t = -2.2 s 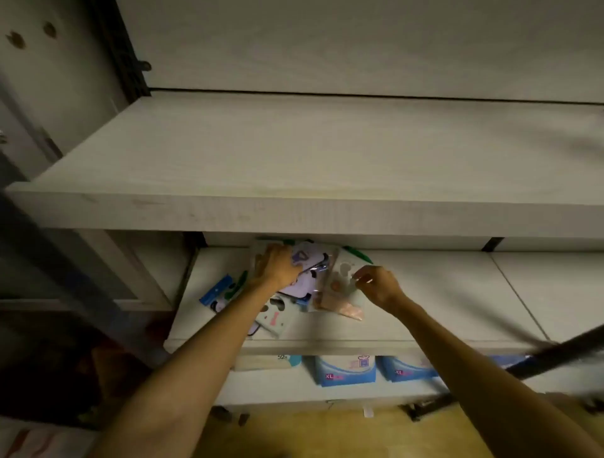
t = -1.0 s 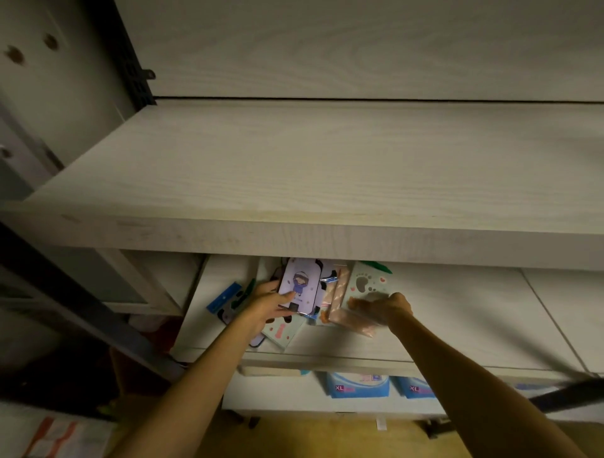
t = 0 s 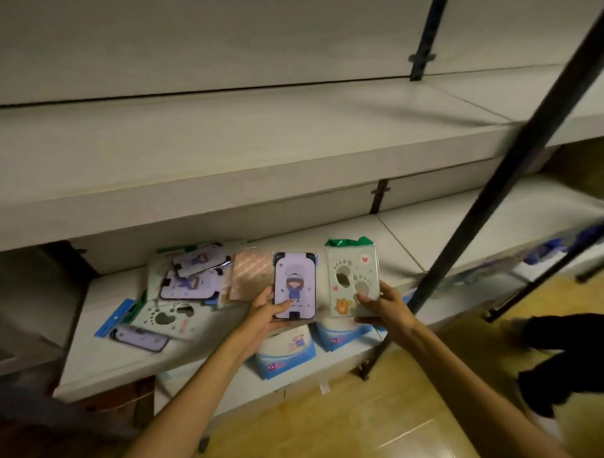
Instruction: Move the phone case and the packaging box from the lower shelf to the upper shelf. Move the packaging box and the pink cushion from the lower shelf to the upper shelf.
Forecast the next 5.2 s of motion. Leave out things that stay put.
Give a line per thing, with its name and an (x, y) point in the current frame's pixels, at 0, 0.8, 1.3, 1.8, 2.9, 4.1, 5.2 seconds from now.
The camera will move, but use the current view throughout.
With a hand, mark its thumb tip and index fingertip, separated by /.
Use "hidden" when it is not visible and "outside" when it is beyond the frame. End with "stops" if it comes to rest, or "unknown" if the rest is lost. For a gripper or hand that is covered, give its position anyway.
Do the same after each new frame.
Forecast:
purple cartoon phone case: (294, 285) (587, 239) outside outside outside outside outside
footprint box with orange flower: (352, 279) outside outside outside outside outside outside
left hand: (293, 302)/(291, 288) (595, 263)/(587, 242) outside outside outside outside (468, 256)/(458, 241)
right hand: (358, 296)/(359, 284) outside outside outside outside outside (477, 249)/(459, 244)

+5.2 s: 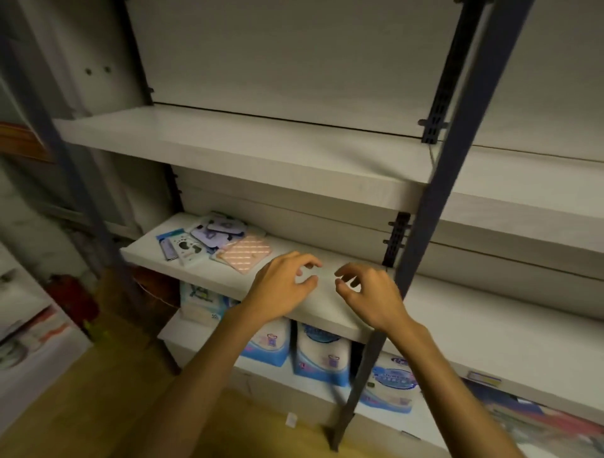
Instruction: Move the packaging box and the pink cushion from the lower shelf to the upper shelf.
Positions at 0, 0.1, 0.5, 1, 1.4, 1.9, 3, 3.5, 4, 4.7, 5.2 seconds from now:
footprint box with red cat: (187, 246) (187, 246) (187, 246) (187, 246) (187, 246) (173, 242) (224, 254) (343, 313) outside outside outside
pink quilted cushion: (245, 252) (245, 252) (245, 252) (245, 252) (245, 252) (246, 250) (286, 279) (422, 362) outside outside outside
left hand: (316, 276)/(322, 264) (293, 270)/(298, 260) (227, 263)/(232, 258) (184, 258)/(182, 263) (190, 250)/(178, 254) (169, 249)/(170, 245) (215, 273)/(224, 261) (329, 333)/(338, 316) (553, 307)/(566, 280) outside outside
right hand: (336, 280)/(334, 274) (311, 274)/(310, 269) (261, 258)/(263, 256) (240, 262)/(249, 266) (237, 263)/(249, 273) (224, 255)/(255, 269) (272, 293)/(283, 287) (413, 390)/(427, 376) outside outside outside

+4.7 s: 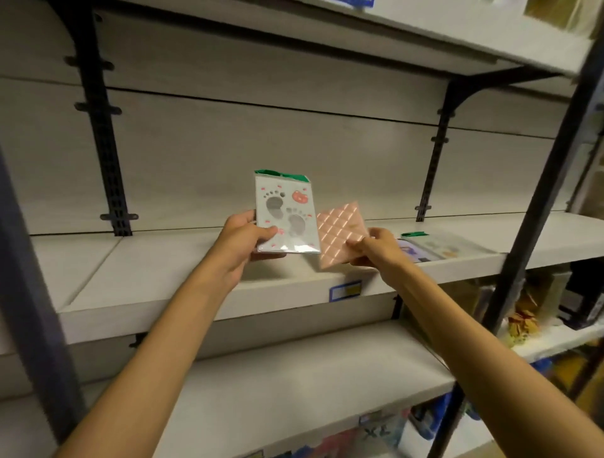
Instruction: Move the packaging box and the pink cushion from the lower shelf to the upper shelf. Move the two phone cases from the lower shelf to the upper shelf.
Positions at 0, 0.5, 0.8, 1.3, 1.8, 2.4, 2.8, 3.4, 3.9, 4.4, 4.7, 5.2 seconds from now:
footprint box with red cat: (286, 213) (316, 222) (334, 226) (391, 223) (436, 238) (432, 243) (431, 241) stops
pink quilted cushion: (341, 234) (349, 256) (353, 260) stops
left hand: (276, 231)/(282, 216) (309, 237)/(313, 223) (328, 241)/(333, 229) (391, 225)/(380, 226) (379, 238)/(368, 230) (364, 243)/(360, 235) (349, 245)/(343, 236) (158, 368)/(164, 345) outside outside outside outside
right hand: (350, 243)/(355, 235) (367, 255)/(373, 256) (377, 254)/(369, 255) (415, 228)/(408, 231) (461, 236)/(456, 239) (456, 243)/(455, 247) (422, 230)/(417, 228) (201, 356)/(193, 348) outside outside outside outside

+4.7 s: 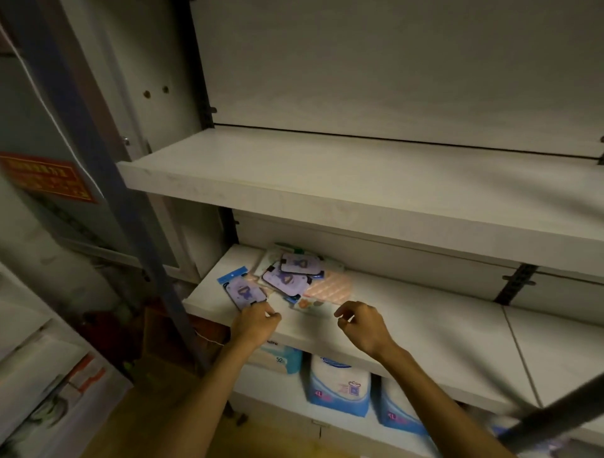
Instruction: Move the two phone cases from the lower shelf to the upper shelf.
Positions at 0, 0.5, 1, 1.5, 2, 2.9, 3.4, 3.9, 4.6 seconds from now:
purple cartoon phone case: (286, 280) (286, 280) (292, 285) (270, 291) (248, 271) (244, 268) (294, 281) (413, 369) outside
purple cartoon phone case: (302, 263) (302, 263) (302, 263) (307, 267) (298, 262) (301, 264) (336, 284) (494, 429) outside
left hand: (278, 317)/(276, 323) (277, 279)/(274, 271) (289, 279)/(272, 265) (262, 281)/(261, 282) (238, 277)/(242, 271) (236, 279)/(241, 269) (282, 297)/(287, 286) (398, 394)/(404, 375) outside
right hand: (339, 321)/(334, 315) (328, 312)/(327, 309) (314, 289)/(321, 297) (291, 272)/(315, 287) (285, 271)/(300, 276) (293, 271)/(305, 278) (340, 302)/(345, 296) (488, 453)/(491, 432) outside

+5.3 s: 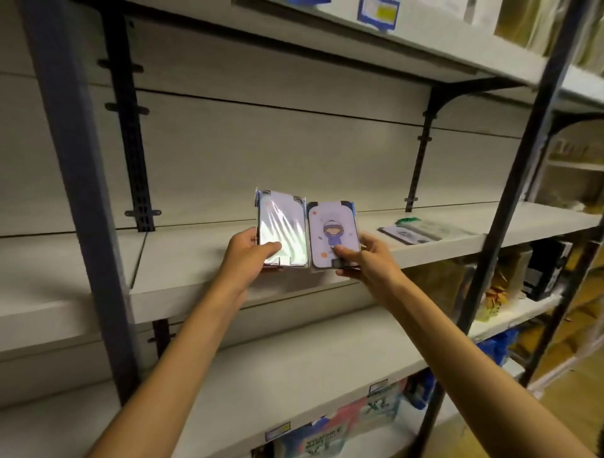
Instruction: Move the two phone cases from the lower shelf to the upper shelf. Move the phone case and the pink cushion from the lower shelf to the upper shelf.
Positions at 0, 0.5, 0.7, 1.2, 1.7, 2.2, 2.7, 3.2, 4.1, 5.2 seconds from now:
pink quilted cushion: (359, 240) (359, 240) (359, 240) (359, 240) (351, 244) (339, 240) stops
purple cartoon phone case: (282, 229) (322, 208) (334, 206) (346, 206) (347, 205) (367, 232) (381, 237) (373, 236) stops
purple cartoon phone case: (332, 234) (386, 215) (403, 223) (402, 232) stops
left hand: (277, 245)/(280, 235) (323, 220)/(325, 215) (339, 215)/(338, 211) (355, 213)/(352, 207) (362, 213)/(354, 207) (380, 230)/(365, 225) (397, 235)/(385, 235) (390, 227)/(383, 223) (118, 392)/(128, 365) outside
right hand: (335, 245)/(336, 238) (392, 218)/(390, 217) (407, 224)/(410, 221) (419, 231)/(413, 230) (376, 241)/(381, 251) (414, 216)/(409, 222) (400, 235)/(398, 234) (397, 228)/(391, 226) (147, 377)/(139, 363) outside

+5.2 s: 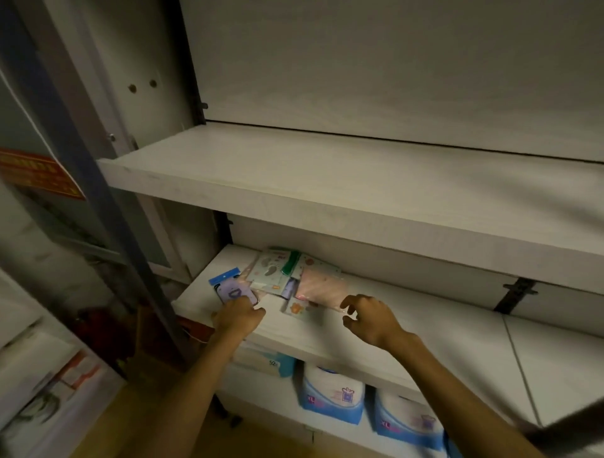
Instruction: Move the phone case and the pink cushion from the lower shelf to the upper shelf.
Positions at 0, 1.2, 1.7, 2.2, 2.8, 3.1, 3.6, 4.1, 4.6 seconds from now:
purple phone case with blue header: (235, 291) (234, 293) (232, 289) (206, 278) (314, 305) (420, 376) outside outside outside
pink quilted cushion: (322, 288) (317, 284) (315, 295) (324, 309) (385, 350) (499, 437) outside outside hidden
left hand: (262, 308)/(250, 309) (245, 300)/(227, 301) (233, 290)/(229, 297) (203, 284)/(205, 279) (307, 319)/(312, 311) (411, 396)/(414, 383) outside outside outside
right hand: (342, 316)/(342, 305) (315, 298)/(333, 266) (306, 305)/(333, 280) (328, 307)/(339, 308) (390, 367)/(396, 356) outside/(520, 452) outside unknown

